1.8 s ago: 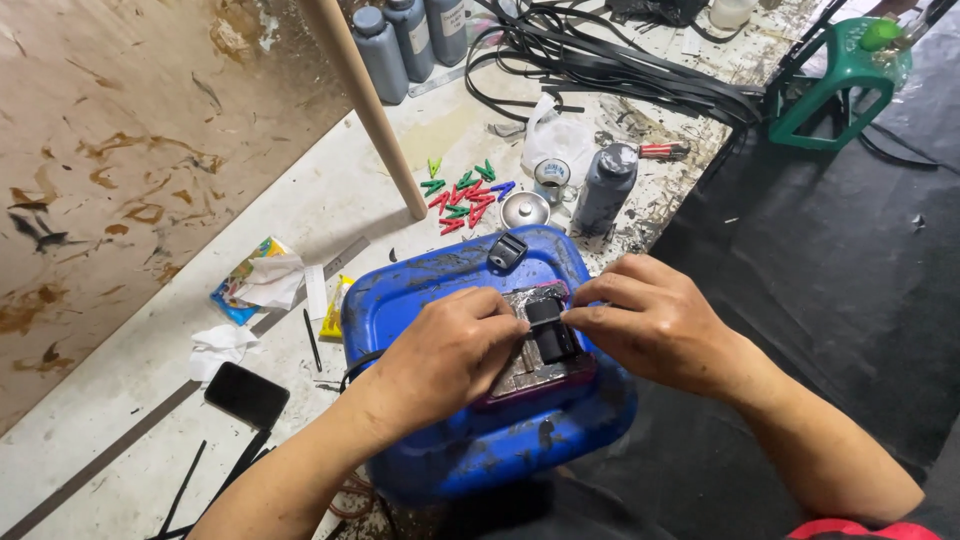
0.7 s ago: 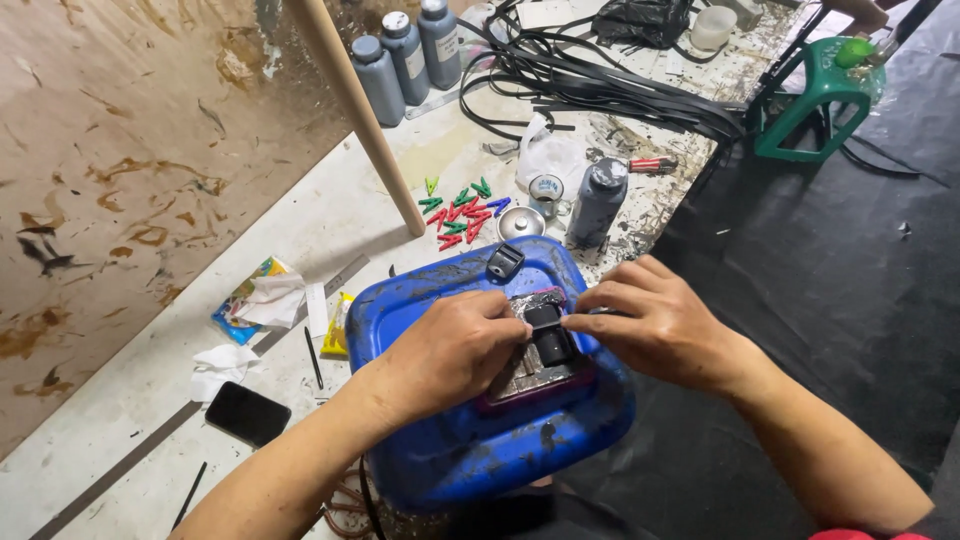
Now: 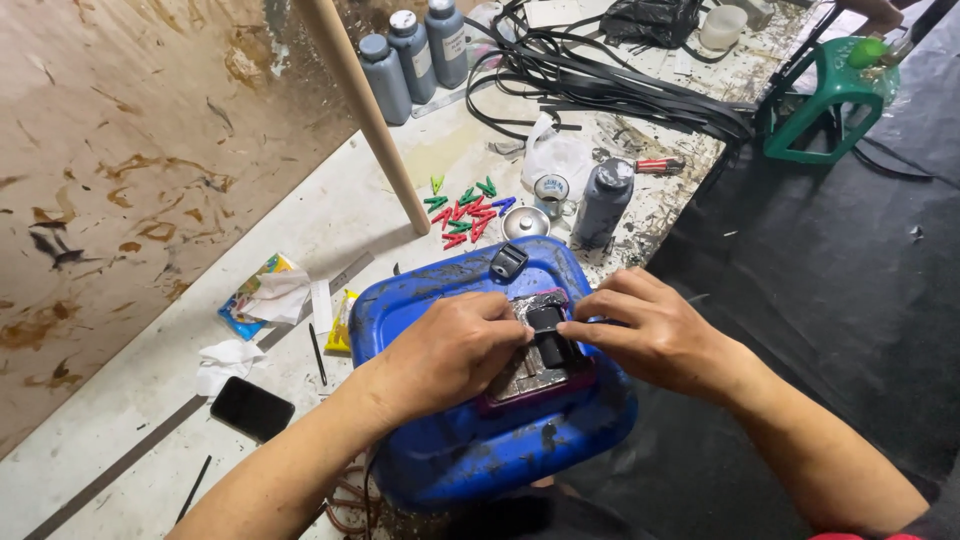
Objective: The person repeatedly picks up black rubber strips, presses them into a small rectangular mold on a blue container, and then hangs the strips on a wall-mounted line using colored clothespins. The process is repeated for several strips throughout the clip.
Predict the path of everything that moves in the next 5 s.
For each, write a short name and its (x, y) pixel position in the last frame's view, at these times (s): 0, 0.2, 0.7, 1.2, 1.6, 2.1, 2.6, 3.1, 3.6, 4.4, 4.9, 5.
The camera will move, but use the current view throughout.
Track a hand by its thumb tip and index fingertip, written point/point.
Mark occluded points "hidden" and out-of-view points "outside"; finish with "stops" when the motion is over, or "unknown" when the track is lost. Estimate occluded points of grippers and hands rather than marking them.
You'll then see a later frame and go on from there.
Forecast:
right hand: (588, 331)/(567, 332) (613, 325)/(596, 328) (611, 325)/(592, 330) (610, 319)/(595, 325) (607, 324)/(595, 327) (604, 328)/(587, 327) (607, 329)/(594, 327) (605, 325)/(594, 328) (612, 328)/(594, 327) (582, 333)/(567, 328) (588, 329)/(577, 328) (575, 331)/(564, 330)

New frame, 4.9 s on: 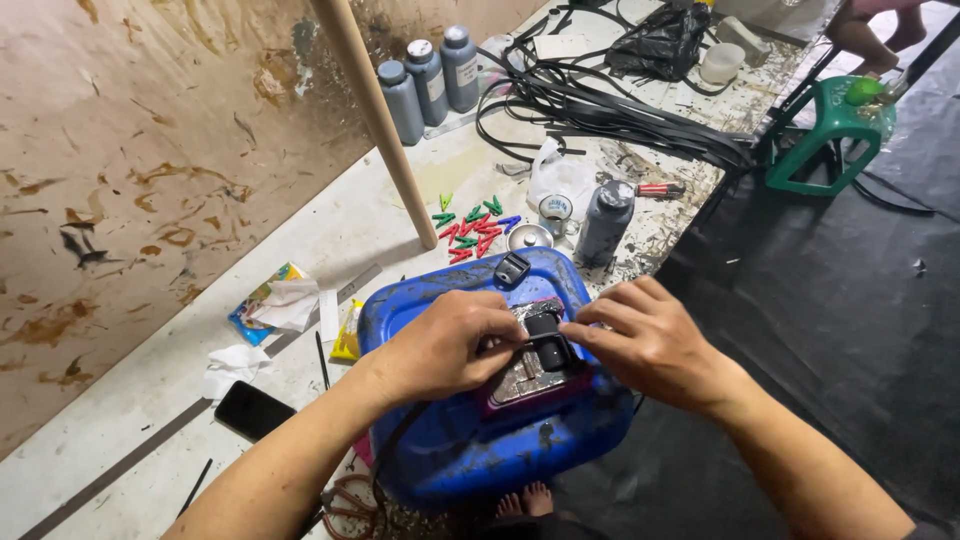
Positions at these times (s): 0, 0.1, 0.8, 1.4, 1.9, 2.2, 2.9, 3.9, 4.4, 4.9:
long black rubber strip: (545, 336) (537, 338) (553, 333) (561, 332) (562, 334) (542, 340) (565, 332) (562, 334) (560, 335) (554, 333)
right hand: (583, 334)/(573, 335) (570, 335)/(560, 336) (591, 326)/(591, 327) (605, 329)/(606, 330) (603, 330)/(605, 333) (563, 332)/(570, 335) (611, 323)/(617, 328) (603, 325)/(608, 328) (595, 322)/(602, 331) (588, 321)/(595, 330)

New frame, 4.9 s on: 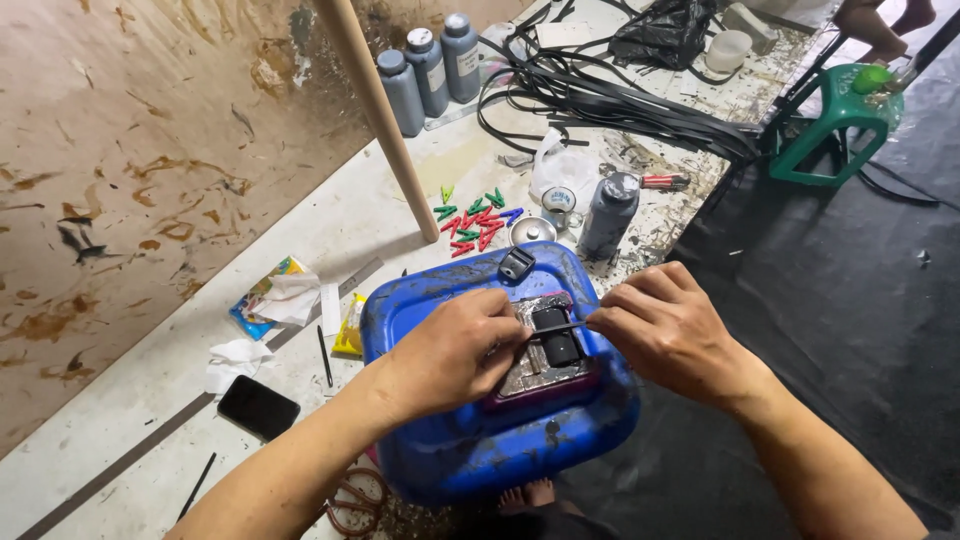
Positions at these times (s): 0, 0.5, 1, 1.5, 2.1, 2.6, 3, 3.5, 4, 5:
long black rubber strip: (558, 328) (584, 324) (609, 320) (633, 330) (586, 437) outside outside outside outside outside
left hand: (515, 347)/(515, 350) (536, 335)/(535, 348) (553, 326)/(555, 333) (570, 324)/(570, 327) (551, 441)/(535, 452) outside outside outside outside unknown
right hand: (593, 316)/(600, 325) (620, 314)/(621, 322) (644, 314)/(647, 320) (668, 330)/(671, 333) (609, 447)/(621, 443) outside outside outside outside outside

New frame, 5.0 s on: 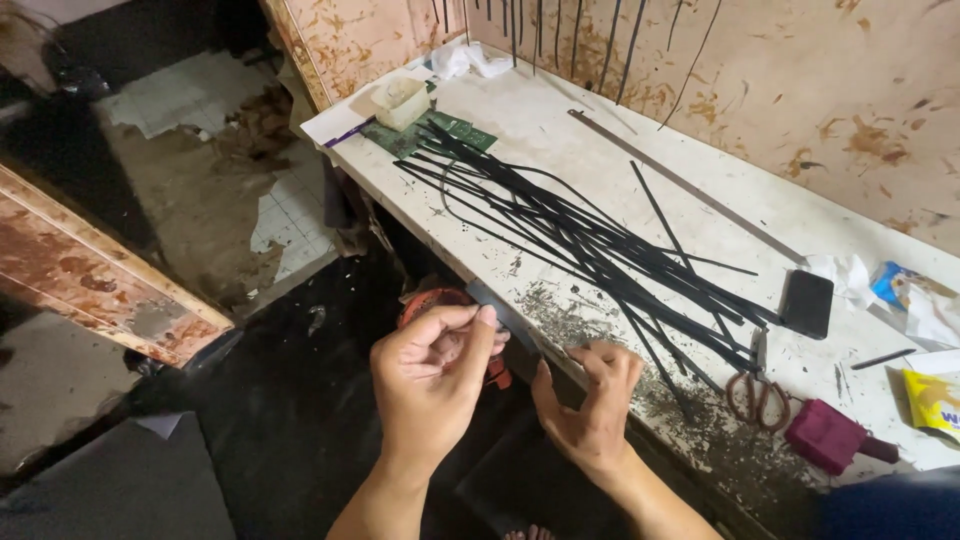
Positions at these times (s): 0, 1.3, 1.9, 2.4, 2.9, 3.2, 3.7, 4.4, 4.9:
long black rubber strip: (552, 360) (556, 349) (537, 352) (497, 295) (400, 149) (391, 49) outside outside outside
left hand: (493, 318)/(493, 322) (456, 273)/(447, 281) (372, 262)/(358, 272) (335, 288)/(330, 285) (266, 255)/(264, 259) (268, 232)/(263, 231) (330, 159)/(325, 164) (366, 72)/(359, 75) outside
right hand: (544, 365)/(573, 353) (578, 384)/(588, 369) (572, 390)/(585, 390) (539, 325)/(543, 323) (434, 166)/(442, 170) (424, 47)/(426, 60) outside outside outside

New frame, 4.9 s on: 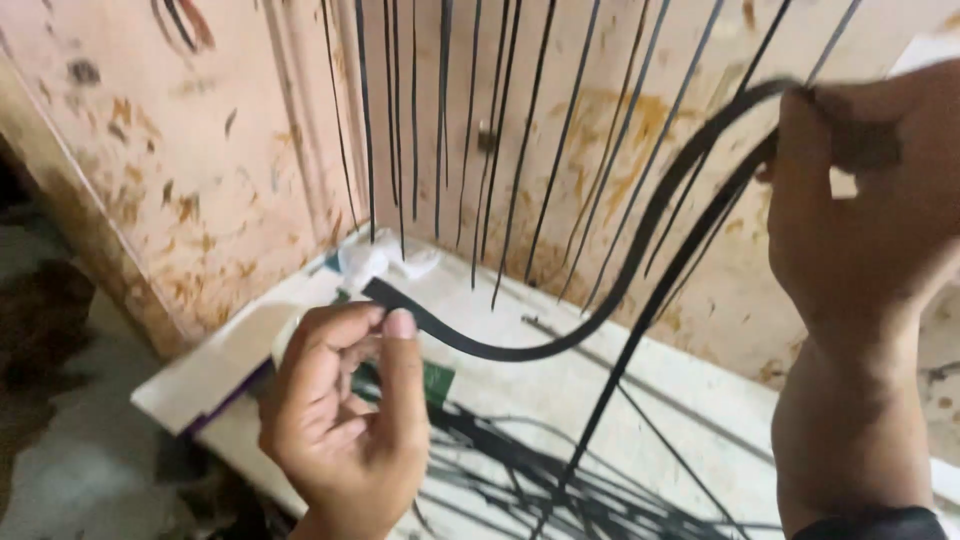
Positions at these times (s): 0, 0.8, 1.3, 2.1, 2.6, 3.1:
long black rubber strip: (750, 99) outside outside outside outside outside
right hand: (802, 84)/(825, 93) outside outside unknown

